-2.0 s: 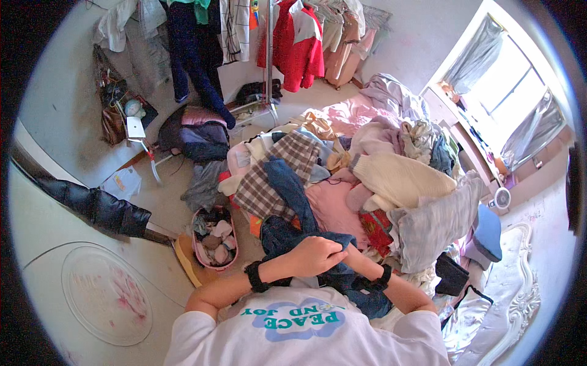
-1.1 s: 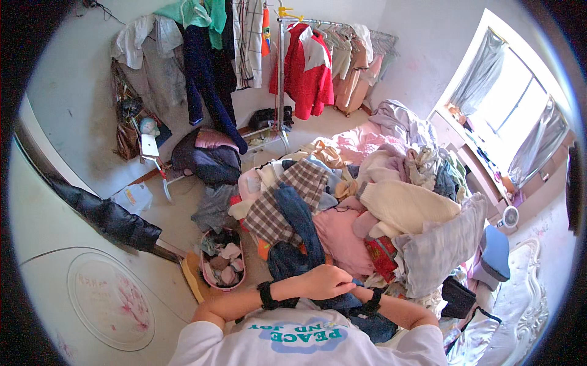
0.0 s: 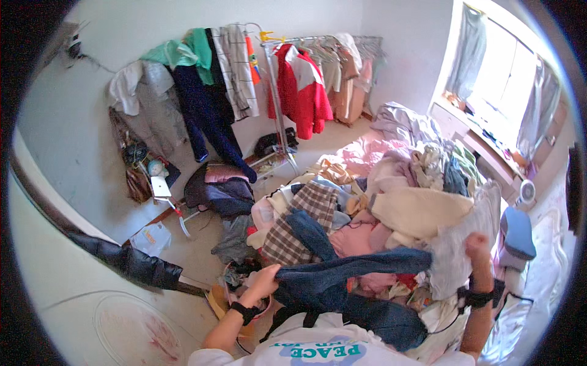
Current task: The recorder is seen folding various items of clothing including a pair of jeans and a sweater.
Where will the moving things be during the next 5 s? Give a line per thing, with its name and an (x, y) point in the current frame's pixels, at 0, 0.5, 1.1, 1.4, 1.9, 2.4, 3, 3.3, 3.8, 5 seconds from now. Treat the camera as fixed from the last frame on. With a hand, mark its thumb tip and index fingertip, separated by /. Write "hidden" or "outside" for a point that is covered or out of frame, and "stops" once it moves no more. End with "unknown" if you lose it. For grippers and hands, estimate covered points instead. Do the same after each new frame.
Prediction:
dark blue jeans with ring buckle: (316, 282) (328, 273) (329, 223) (322, 249) (311, 256) (300, 252) (332, 165) (328, 195) (265, 236) (176, 319)
left hand: (278, 275)/(281, 269) (316, 267)/(317, 254) (335, 197)/(328, 153) (306, 259)/(295, 241) (280, 274)/(277, 269) (256, 279)/(250, 260) (262, 149)/(265, 142) (247, 120)/(244, 128) (312, 174)/(248, 158) (93, 298)/(70, 284)
right hand: (464, 238)/(469, 243) (404, 270)/(412, 273) (337, 254)/(334, 254) (347, 240)/(345, 225) (325, 256)/(312, 247) (319, 227)/(313, 219) (394, 75)/(380, 76) (399, 143)/(393, 144) (350, 189)/(303, 174) (257, 255)/(224, 246)

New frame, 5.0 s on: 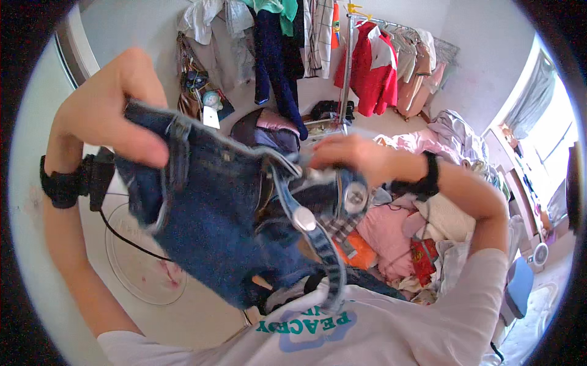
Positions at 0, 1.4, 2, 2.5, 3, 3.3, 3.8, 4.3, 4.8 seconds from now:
dark blue jeans with ring buckle: (243, 215) (378, 217) (368, 218) (365, 215) (368, 219) (367, 219) (366, 228) (362, 222) (364, 228)
left hand: (155, 158)/(129, 136) (341, 161)/(344, 173) (349, 176)/(343, 184) (367, 156)/(361, 172) (374, 151)/(369, 169) (374, 153)/(367, 165) (374, 203)/(379, 189) (367, 169)/(366, 165) (377, 174)/(385, 178)
right hand: (337, 185)/(312, 164) (420, 146)/(411, 144) (411, 164)/(410, 158) (400, 167)/(394, 172) (405, 195)/(402, 186) (406, 212)/(406, 198) (400, 205)/(400, 194) (403, 191)/(405, 184) (400, 196)/(399, 186)

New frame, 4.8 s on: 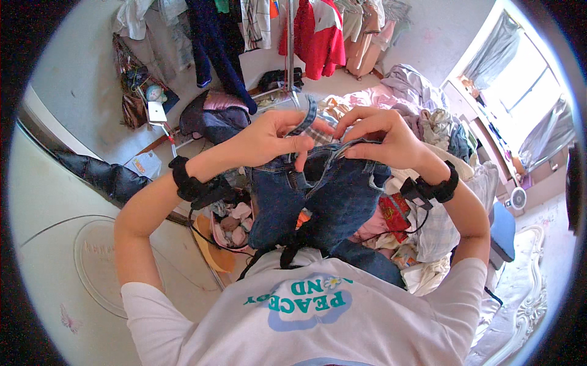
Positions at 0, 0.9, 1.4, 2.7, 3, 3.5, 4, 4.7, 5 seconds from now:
dark blue jeans with ring buckle: (314, 197) (321, 197) (316, 197) (330, 190) (312, 190) (316, 194) (307, 196) (312, 203) (307, 204)
left hand: (316, 134)/(328, 136) (321, 160)/(325, 162) (320, 173)/(320, 177) (308, 162)/(309, 156) (323, 156)/(325, 158) (321, 165)/(322, 163) (328, 166)/(323, 164) (340, 173)/(340, 170) (330, 173)/(339, 169)
right hand: (349, 153)/(346, 143) (350, 165)/(345, 155) (344, 169)/(343, 151) (370, 151)/(368, 146) (376, 173)/(372, 162) (375, 154)/(374, 148) (371, 171)/(365, 168) (339, 158)/(333, 150) (351, 169)/(332, 160)

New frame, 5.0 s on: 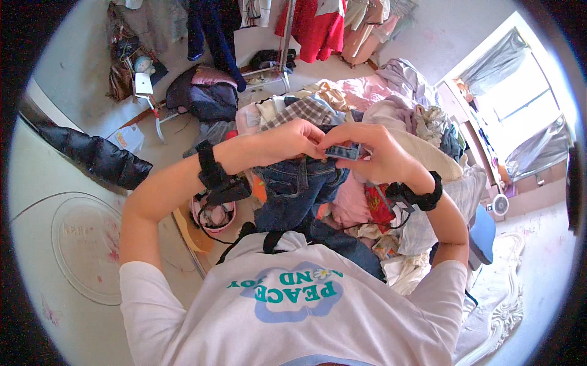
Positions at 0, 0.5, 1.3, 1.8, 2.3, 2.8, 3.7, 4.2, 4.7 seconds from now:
dark blue jeans with ring buckle: (298, 188) (298, 187) (297, 190) (291, 197) (289, 180) (308, 156) (309, 204) (302, 203) (298, 203)
left hand: (324, 157)/(334, 153) (326, 168)/(335, 157) (319, 159)/(328, 144) (320, 166)/(316, 149) (294, 156)/(289, 137) (326, 117)/(327, 108) (310, 165)/(313, 160) (289, 193)/(289, 188) (291, 190)/(291, 185)
right hand: (348, 154)/(330, 143) (350, 163)/(347, 151) (332, 166)/(335, 149) (327, 170)/(323, 156) (340, 138)/(343, 134) (293, 161)/(299, 142) (316, 183)/(318, 192) (299, 204)/(306, 208) (303, 196)/(309, 201)

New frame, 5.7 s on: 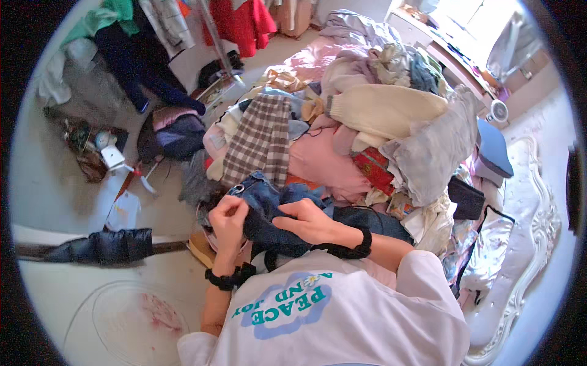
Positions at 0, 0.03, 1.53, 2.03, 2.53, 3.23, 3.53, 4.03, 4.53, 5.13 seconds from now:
dark blue jeans with ring buckle: (273, 218) (273, 216) (303, 217) (303, 212) (294, 212) (221, 220) (150, 241) (138, 259) (216, 225) (271, 209)
left hand: (247, 199)/(246, 202) (244, 197)/(243, 200) (276, 205)/(272, 191) (273, 208)/(264, 200) (267, 214)/(253, 206) (166, 230)/(154, 220) (124, 290)/(107, 263) (113, 274)/(95, 275) (211, 260)/(199, 242) (217, 223)/(228, 196)
right hand: (276, 217)/(289, 218) (277, 219)/(291, 219) (342, 194)/(342, 191) (445, 106)/(446, 105) (442, 104)/(443, 105) (372, 127)/(368, 124) (282, 212)/(280, 208) (266, 203)/(264, 198) (246, 226)/(214, 217) (323, 202)/(320, 181)

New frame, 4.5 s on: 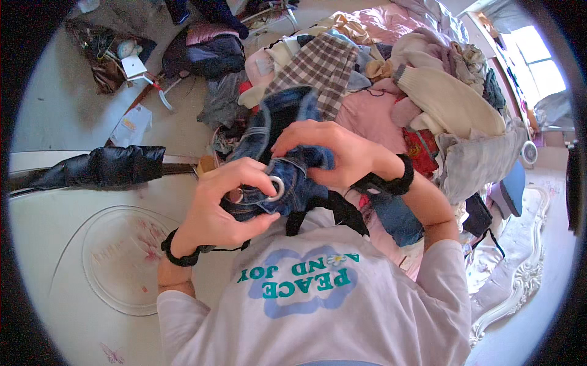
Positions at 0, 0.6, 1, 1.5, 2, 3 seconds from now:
dark blue jeans with ring buckle: (284, 165) (353, 163) (383, 120) (382, 31) outside outside
left hand: (268, 208)/(264, 185) (269, 159)/(292, 131) (273, 24)/(270, 8) unknown
right hand: (315, 174)/(281, 153) (417, 179)/(426, 158) (489, 128)/(508, 118) unknown

